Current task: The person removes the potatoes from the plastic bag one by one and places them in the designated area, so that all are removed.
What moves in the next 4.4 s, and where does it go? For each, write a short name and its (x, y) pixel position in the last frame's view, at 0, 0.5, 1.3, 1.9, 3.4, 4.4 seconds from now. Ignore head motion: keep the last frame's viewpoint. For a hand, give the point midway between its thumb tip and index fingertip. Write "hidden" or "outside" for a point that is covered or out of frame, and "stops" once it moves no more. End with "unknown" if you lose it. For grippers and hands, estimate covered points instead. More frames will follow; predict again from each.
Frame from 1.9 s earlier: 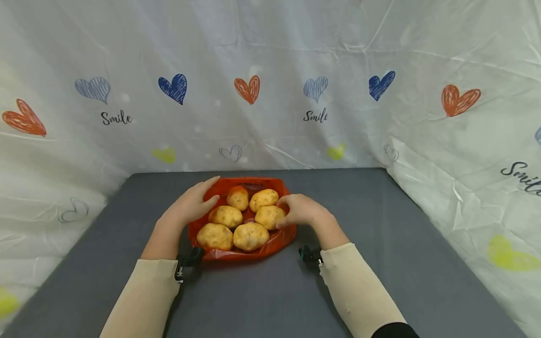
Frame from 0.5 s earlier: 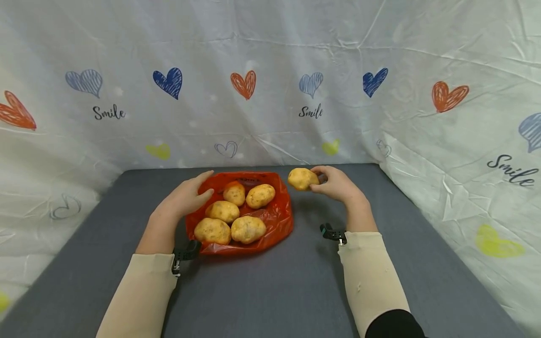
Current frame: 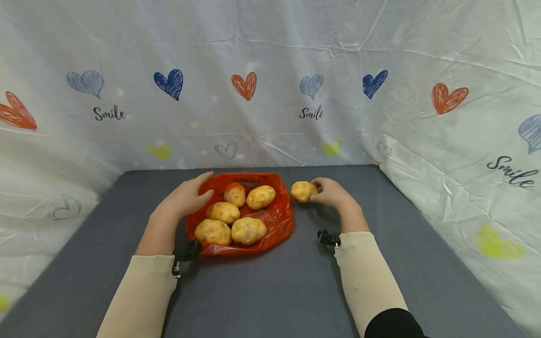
yellow potato: (249, 231) (249, 231) (249, 231) (249, 231) (252, 214) (279, 189)
right hand: (309, 191) (307, 192) (304, 182) (275, 186) (258, 213) (283, 187)

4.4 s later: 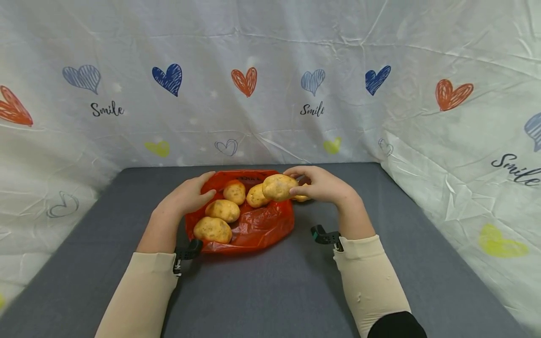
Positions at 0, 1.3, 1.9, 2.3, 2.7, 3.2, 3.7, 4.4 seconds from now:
yellow potato: (280, 187) (326, 177) (334, 184) (332, 189) stops
right hand: (284, 185) (331, 176) (340, 182) (338, 187) (337, 187) (338, 182) (317, 164) (272, 181)

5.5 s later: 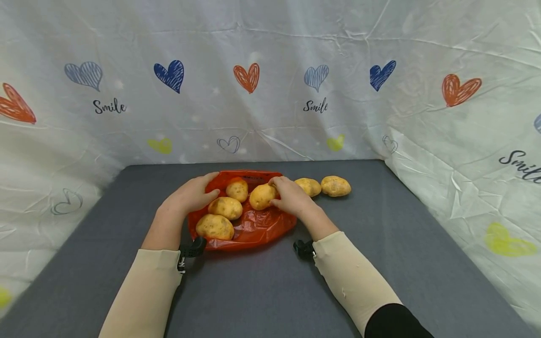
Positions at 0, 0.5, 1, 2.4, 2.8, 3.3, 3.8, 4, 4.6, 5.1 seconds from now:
yellow potato: (263, 196) (264, 196) (271, 188) (310, 206) stops
right hand: (267, 193) (267, 192) (275, 186) (320, 206) (316, 207) (314, 205) (307, 185) (301, 182) (263, 197) (236, 217)

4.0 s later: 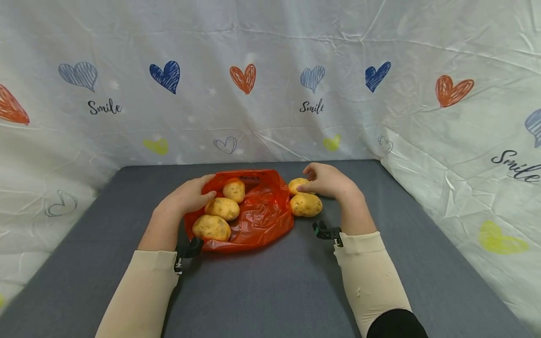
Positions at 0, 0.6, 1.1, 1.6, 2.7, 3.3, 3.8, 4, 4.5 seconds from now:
yellow potato: (211, 228) (211, 228) (211, 228) (211, 228) (215, 228) (239, 209) (265, 195) (281, 189) (324, 182)
right hand: (298, 182) (260, 197) (233, 217) (221, 230) (221, 229) (245, 207) (273, 192) (288, 187) (331, 181)

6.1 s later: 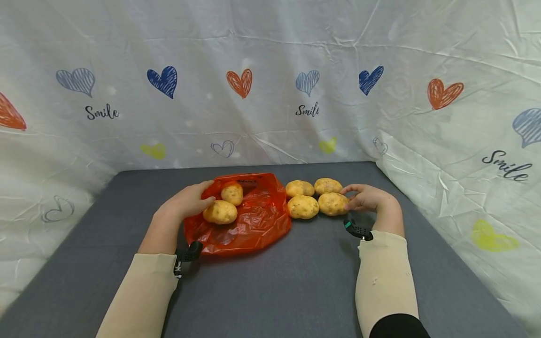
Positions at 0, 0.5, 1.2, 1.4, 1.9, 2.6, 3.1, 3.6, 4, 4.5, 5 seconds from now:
yellow potato: (220, 212) (220, 212) (220, 212) (220, 212) (220, 212) (221, 212) (218, 211) (228, 207) (243, 200) (274, 203) (304, 219)
right hand: (340, 201) (344, 194) (301, 174) (281, 181) (239, 205) (225, 215) (221, 219) (229, 204) (246, 195) (277, 199) (309, 214)

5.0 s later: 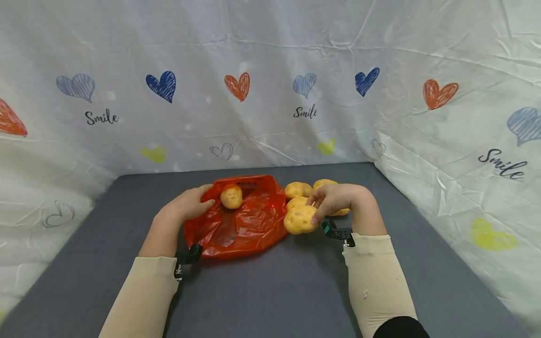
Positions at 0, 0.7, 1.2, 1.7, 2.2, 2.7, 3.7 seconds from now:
yellow potato: (301, 220) (300, 232) (299, 232) (291, 233) stops
yellow potato: (231, 196) (231, 196) (231, 196) (231, 196) (231, 196) (228, 197) (244, 192)
right hand: (307, 215) (306, 224) (299, 228) (296, 224) (250, 196) (224, 210) (244, 189)

